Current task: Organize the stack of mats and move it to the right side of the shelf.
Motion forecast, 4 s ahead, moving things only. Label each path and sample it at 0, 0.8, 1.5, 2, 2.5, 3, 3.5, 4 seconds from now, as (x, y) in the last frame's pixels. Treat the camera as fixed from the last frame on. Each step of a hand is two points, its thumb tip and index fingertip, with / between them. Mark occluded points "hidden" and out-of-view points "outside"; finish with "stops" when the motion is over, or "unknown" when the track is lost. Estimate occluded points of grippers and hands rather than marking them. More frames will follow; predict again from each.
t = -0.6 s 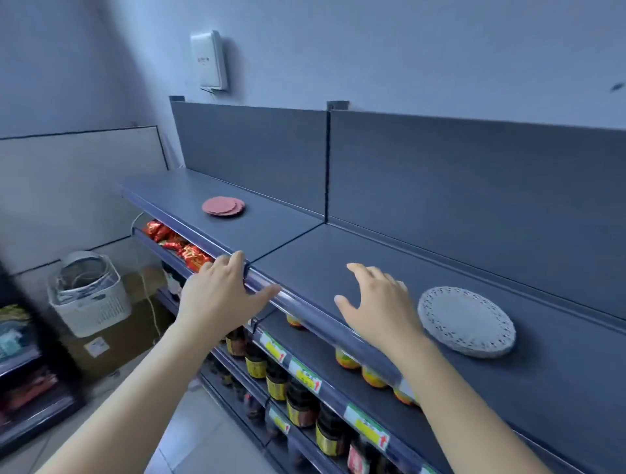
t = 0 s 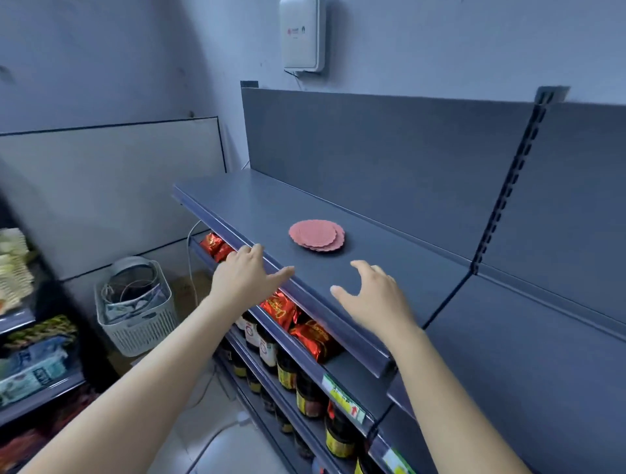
stack of pink scalloped mats: (317, 236) (319, 229) outside hidden hidden hidden hidden hidden
left hand: (295, 265)/(261, 246) (315, 225)/(328, 221) outside unknown
right hand: (333, 284)/(352, 259) (310, 232)/(337, 220) outside unknown

